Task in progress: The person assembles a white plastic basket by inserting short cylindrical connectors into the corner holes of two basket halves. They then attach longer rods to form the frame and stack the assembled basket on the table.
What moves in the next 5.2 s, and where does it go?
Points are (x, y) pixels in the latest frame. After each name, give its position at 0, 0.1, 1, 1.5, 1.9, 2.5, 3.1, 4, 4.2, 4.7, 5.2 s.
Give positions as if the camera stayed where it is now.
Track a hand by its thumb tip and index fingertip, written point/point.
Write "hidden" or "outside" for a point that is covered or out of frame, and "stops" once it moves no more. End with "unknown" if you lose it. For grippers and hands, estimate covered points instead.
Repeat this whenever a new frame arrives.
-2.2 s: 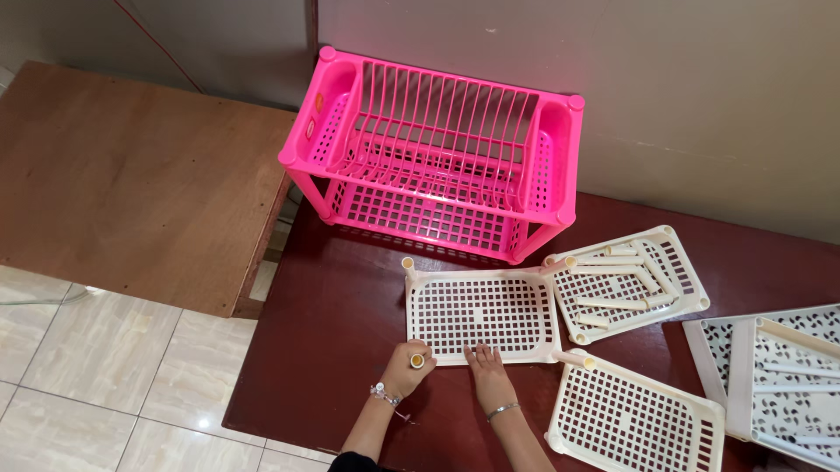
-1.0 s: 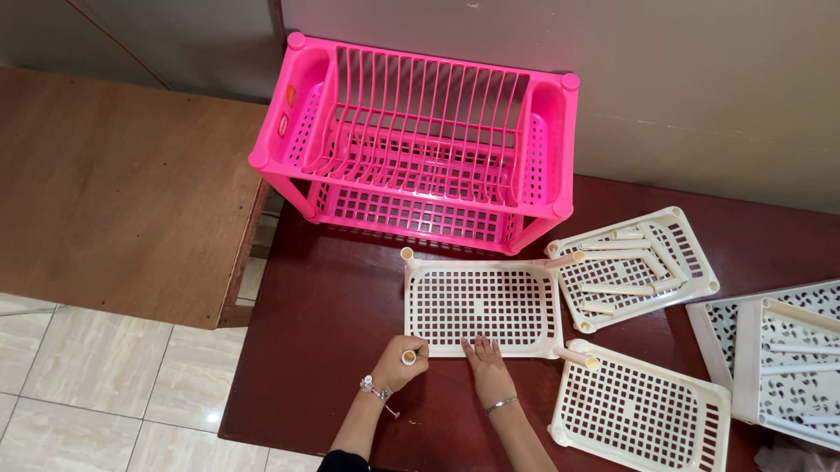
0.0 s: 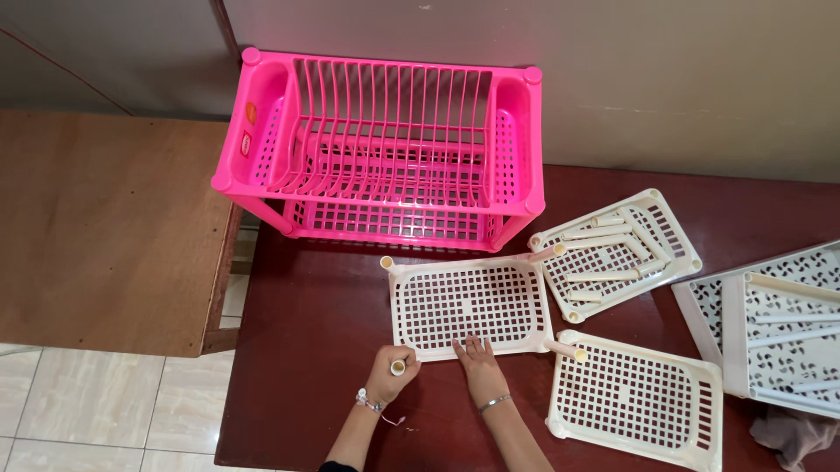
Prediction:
white lattice basket tray: (614, 254) (614, 254) (614, 254) (614, 254) (614, 254) (614, 254) (619, 252) (705, 272) (713, 321) (704, 389) (732, 387)
bunch of white rods and connectors: (608, 253) (608, 253) (608, 253) (608, 253) (608, 253) (608, 253) (608, 253) (672, 259) (680, 305) (637, 365) (638, 375)
left hand: (420, 363)/(403, 371) (421, 363)/(411, 373) (419, 366)/(400, 374) (408, 361)/(405, 341) (438, 377)/(442, 345) (542, 407)/(556, 384) (556, 366)/(550, 350) (549, 364)/(545, 349) (550, 366)/(545, 349) (563, 369)/(559, 352) (560, 372)/(560, 360)
right hand: (473, 365)/(457, 338) (473, 364)/(457, 339) (474, 361)/(455, 338) (453, 367)/(452, 334) (470, 364)/(475, 330) (618, 376)/(615, 364) (617, 311)/(612, 291) (682, 341)/(669, 323) (692, 403)/(678, 377) (660, 445)/(646, 428) (698, 415)/(649, 392)

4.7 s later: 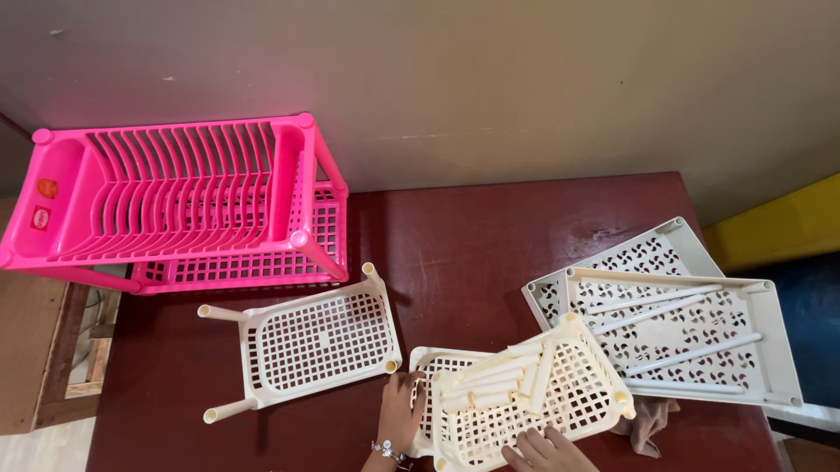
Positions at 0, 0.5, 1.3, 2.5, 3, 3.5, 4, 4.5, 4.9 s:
white lattice basket tray: (532, 399) (506, 399) (414, 390) (270, 347) (280, 344) (286, 346) (281, 355) (278, 350) (258, 357)
bunch of white rods and connectors: (499, 379) (466, 393) (443, 417) stops
left hand: (422, 394)/(420, 376) (416, 398)/(418, 386) (268, 417)/(317, 375) (204, 380)/(202, 352) (219, 378)/(214, 352) (212, 383)/(197, 354) (361, 431)/(355, 402) (354, 425)/(355, 402) (349, 419)/(352, 394)
right hand: (521, 460)/(507, 444) (519, 428)/(474, 410) (458, 436)/(411, 433) (381, 335)/(389, 308) (386, 333)/(392, 307) (418, 322)/(420, 311) (420, 377)/(412, 359) (388, 406)/(389, 390) (401, 364)/(399, 341)

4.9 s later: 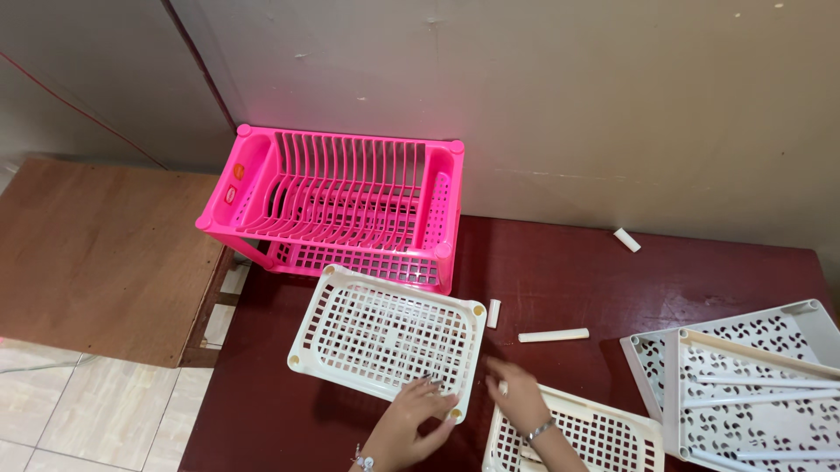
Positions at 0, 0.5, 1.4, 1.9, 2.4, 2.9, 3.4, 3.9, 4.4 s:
white lattice basket tray with legs: (396, 340) (396, 340) (412, 355) (402, 352) (385, 353) (392, 350) (383, 347) (390, 351) (400, 348)
white lattice basket tray: (390, 341) (380, 340) (412, 358) (412, 357) (403, 356) (407, 353) (400, 350) (404, 353) (414, 354)
left hand: (450, 419)/(455, 396) (477, 325)/(472, 299) (336, 305)/(330, 291) (330, 302)/(335, 311) (328, 303)/(335, 311) (329, 303)/(345, 298) (329, 306)/(342, 292) (340, 310)/(354, 298) (351, 334)/(356, 322)
right hand: (487, 382)/(488, 359) (479, 332)/(477, 305) (481, 322)/(493, 292) (484, 314)/(496, 292) (464, 315)/(485, 291) (309, 377)/(328, 339) (316, 378)/(339, 341) (321, 379)/(339, 343) (306, 333)/(328, 301)

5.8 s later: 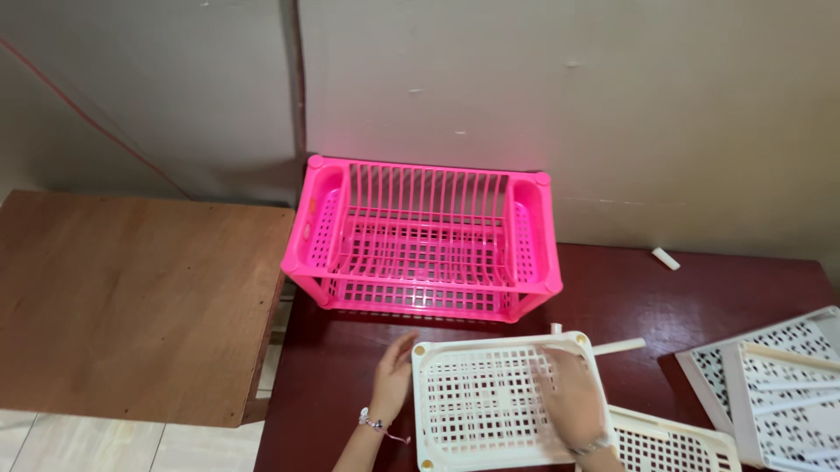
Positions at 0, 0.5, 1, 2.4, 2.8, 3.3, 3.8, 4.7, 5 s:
white lattice basket tray with legs: (493, 397) (496, 404) (500, 405) (500, 397) (502, 389) (510, 378) (532, 381) hidden hidden
white lattice basket tray: (507, 403) (504, 409) (506, 409) (502, 401) (502, 391) (509, 381) (516, 384) (524, 387) (524, 385)
white plastic rod: (618, 346) (618, 346) (618, 346) (618, 346) (618, 346) (608, 342) (673, 342) (632, 326) (627, 332)
short white connector tube: (556, 328) (556, 328) (556, 328) (605, 318) (632, 317) (658, 263) stops
left hand: (414, 356)/(413, 332) (441, 358)/(413, 337) (441, 358)/(417, 341) (442, 326)/(433, 317) (433, 328)/(421, 318) (435, 334)/(420, 324) (500, 343)/(495, 317) (564, 350)/(568, 328) (564, 349)/(567, 327)
right hand: (538, 369)/(545, 351) (612, 397)/(592, 433) (613, 403)/(598, 394) (567, 326)/(556, 355) (595, 317)/(558, 328) (621, 361)/(618, 340) (672, 355)/(674, 335) (617, 323)/(634, 322) (612, 331)/(629, 326)

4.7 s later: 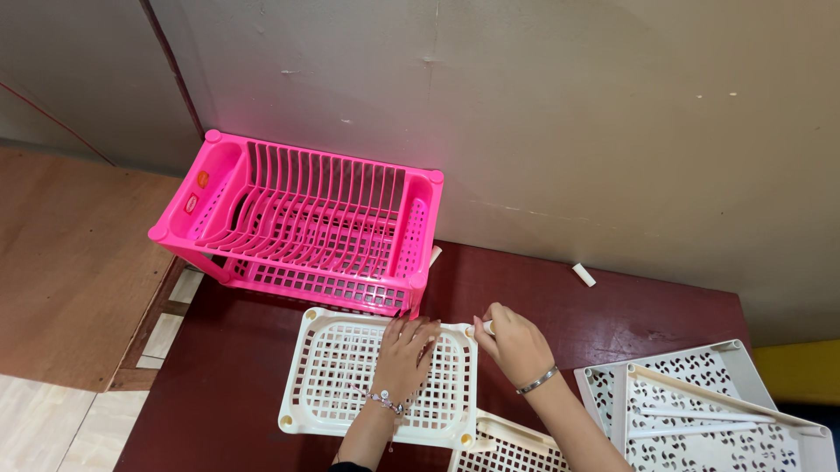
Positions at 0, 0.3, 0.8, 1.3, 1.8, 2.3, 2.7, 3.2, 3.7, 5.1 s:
left hand: (431, 346)/(437, 324) (432, 345)/(437, 323) (431, 346)/(437, 322) (429, 344)/(435, 321) (430, 343)/(435, 322) (432, 344)/(436, 323) (433, 345)/(436, 322) (434, 345)/(434, 322) (431, 348)/(433, 325) (293, 359)/(300, 330)
right hand: (474, 323)/(493, 323) (469, 331)/(489, 327) (473, 315)/(495, 321) (463, 335)/(474, 306) (466, 325)/(482, 314) (470, 329)/(477, 314) (473, 330)/(474, 313) (475, 332)/(475, 313) (494, 369)/(504, 349) outside/(509, 453)

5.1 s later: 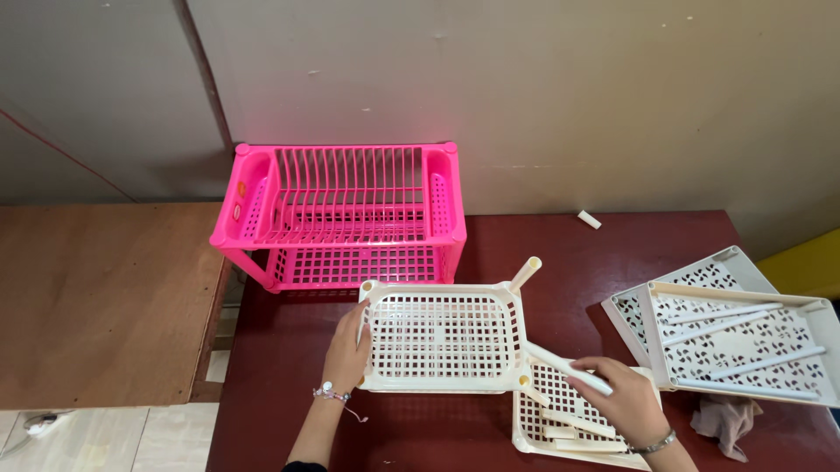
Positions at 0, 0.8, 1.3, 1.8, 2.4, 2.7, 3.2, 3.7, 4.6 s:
white plastic rod: (567, 368) (532, 377) (535, 372) (534, 377) (528, 384) (536, 385) (526, 374) (533, 371) (538, 373)
left hand: (367, 327)/(366, 301) (366, 327)/(364, 302) (367, 331)/(364, 303) (440, 359)/(442, 327) (527, 386)/(528, 369) (535, 391)/(538, 369) (525, 389)/(535, 361) (517, 383)/(527, 371) (522, 376)/(533, 364)
right hand: (571, 383)/(576, 361) (534, 388)/(536, 380) (538, 372)/(548, 364) (533, 373)/(549, 374) (522, 383)/(523, 357) (533, 383)/(537, 370) (526, 376)/(532, 367) (515, 376)/(520, 340) (535, 380)/(547, 358)

